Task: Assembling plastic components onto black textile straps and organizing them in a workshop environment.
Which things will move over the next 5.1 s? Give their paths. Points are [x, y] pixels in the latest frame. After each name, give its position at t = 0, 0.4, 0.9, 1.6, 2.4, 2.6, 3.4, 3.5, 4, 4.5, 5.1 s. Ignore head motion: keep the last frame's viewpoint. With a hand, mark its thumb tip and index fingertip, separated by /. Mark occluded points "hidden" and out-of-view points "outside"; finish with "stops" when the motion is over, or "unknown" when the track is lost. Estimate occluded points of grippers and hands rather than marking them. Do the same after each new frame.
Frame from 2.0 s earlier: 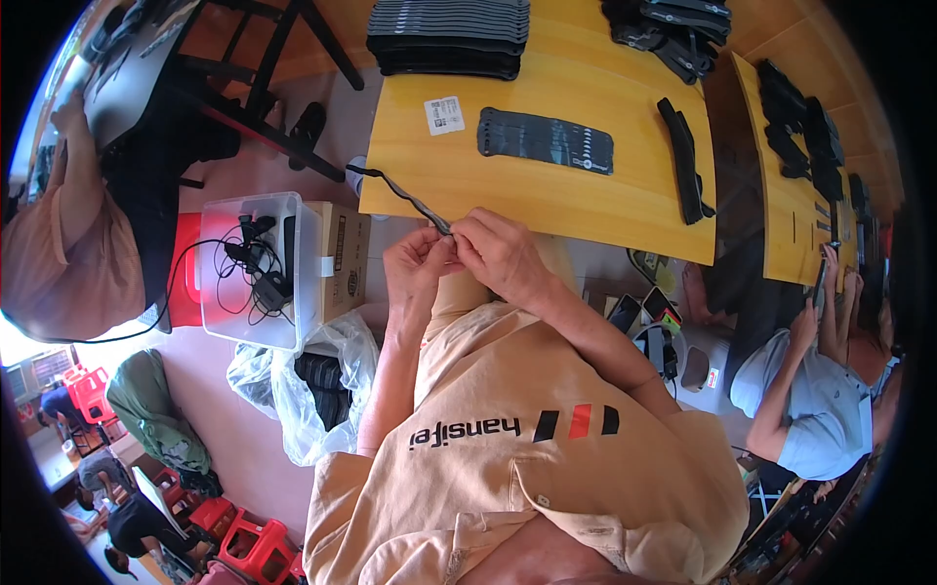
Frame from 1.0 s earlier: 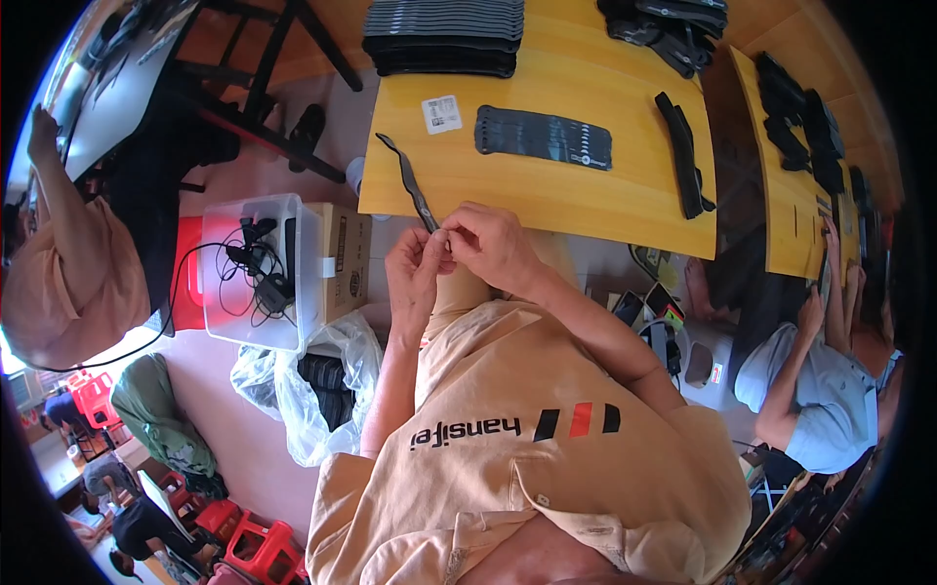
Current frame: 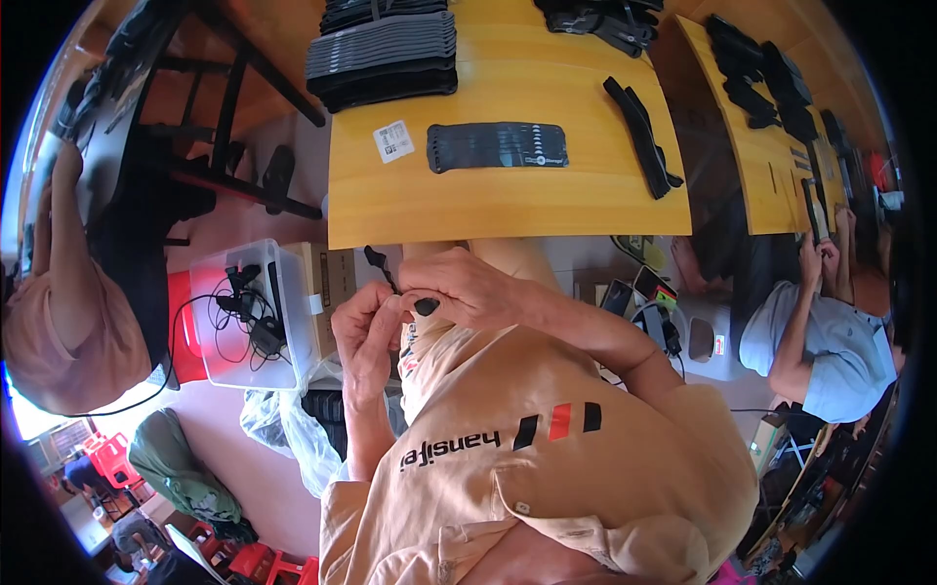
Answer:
black strap with white logo: [388, 275] [418, 290] [421, 256] [155, 392] [213, 336] [238, 330] [452, 219] [474, 215] [514, 209] [511, 207] [494, 177]
black strap with white logo: [388, 275] [434, 258] [418, 253] [550, 221] [359, 169] [355, 186] stops
left hand: [395, 294]/[402, 314] [408, 294]/[417, 314] [424, 264]/[430, 288] [163, 400]/[176, 414] [191, 380]/[209, 395] [199, 373]/[217, 388] [430, 267]/[423, 224] [450, 271]/[445, 239] [484, 254]/[487, 237] [445, 218]/[460, 221] [428, 179]/[422, 180]
right hand: [408, 310]/[417, 301] [428, 302]/[442, 312] [436, 267]/[454, 279] [604, 185]/[595, 198] [397, 218]/[402, 211] [408, 225]/[406, 209] [448, 201]/[431, 197] [473, 188]/[457, 180] [537, 181]/[526, 173] [585, 188]/[568, 187] [563, 182]/[563, 178]

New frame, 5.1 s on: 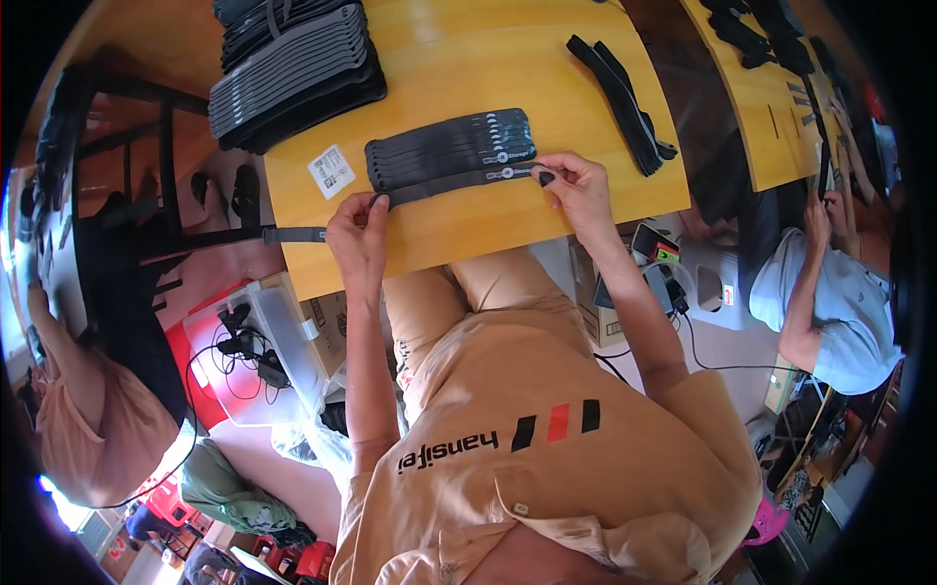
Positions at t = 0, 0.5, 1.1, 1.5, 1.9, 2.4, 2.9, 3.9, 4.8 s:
left hand: [382, 199]/[376, 200] [384, 192]/[374, 194] [386, 192]/[377, 193] [384, 191]/[374, 194] [383, 190]/[375, 194] [381, 190]/[372, 193] [381, 188]/[370, 191] [441, 189]/[435, 168] [474, 193]/[433, 137]
right hand: [536, 172]/[534, 166] [534, 163]/[536, 157] [541, 166]/[540, 152] [539, 163]/[540, 149] [541, 163]/[539, 150] [539, 161]/[540, 150] [536, 160]/[539, 151] [494, 168]/[494, 163] [464, 185]/[462, 137]

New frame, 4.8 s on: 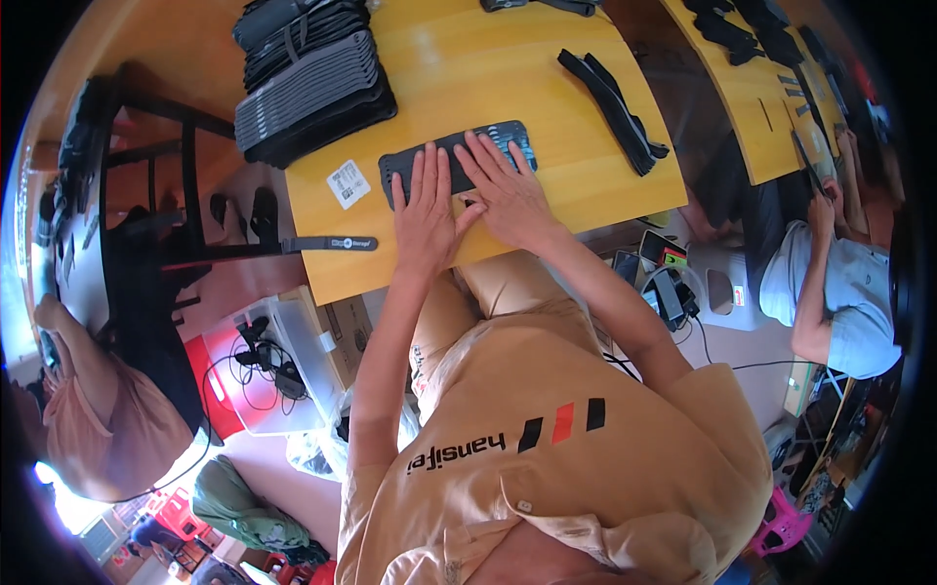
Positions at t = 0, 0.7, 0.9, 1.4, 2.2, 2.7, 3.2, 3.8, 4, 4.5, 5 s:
black strap with white logo: [322, 243] [328, 233] [312, 241] [398, 288] [459, 212] [460, 192] stops
left hand: [479, 203]/[438, 152] [280, 239]/[286, 244] [268, 248]/[269, 249] [350, 290]/[344, 277] [399, 226]/[399, 215] [399, 207]/[397, 208] stops
right hand: [469, 195]/[465, 151] [489, 171]/[488, 140] [491, 185]/[487, 157] [445, 297]/[430, 284] [535, 205]/[527, 207] [538, 180]/[531, 171] [544, 178]/[534, 165] [543, 177]/[538, 165] stops

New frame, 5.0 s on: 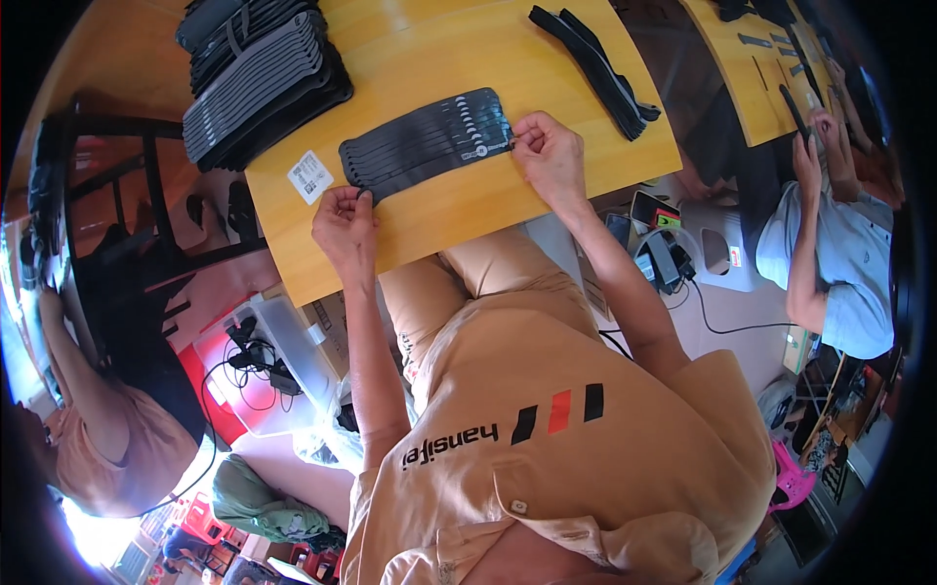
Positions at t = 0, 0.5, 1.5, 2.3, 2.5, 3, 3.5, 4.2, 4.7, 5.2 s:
overlapping row of black straps: [425, 142] [425, 142] [425, 142] [425, 142] [425, 142] [425, 142] [425, 142] [440, 134] [446, 164] [332, 203]
left hand: [364, 192]/[360, 195] [365, 191]/[358, 195] [472, 164]/[417, 111] [352, 149]/[319, 148] [355, 140]/[325, 154] [351, 137]/[338, 162] [356, 139]/[345, 154] [390, 117]/[374, 127] [369, 195]/[361, 209] [235, 270]/[244, 273]
right hand: [516, 144]/[515, 135] [517, 140]/[514, 132] [441, 129]/[436, 90] [490, 99]/[487, 72] [527, 93]/[524, 70] [524, 92]/[514, 74] [519, 95]/[514, 74] [535, 88]/[524, 72] [540, 90]/[532, 76] [507, 81]/[486, 88]

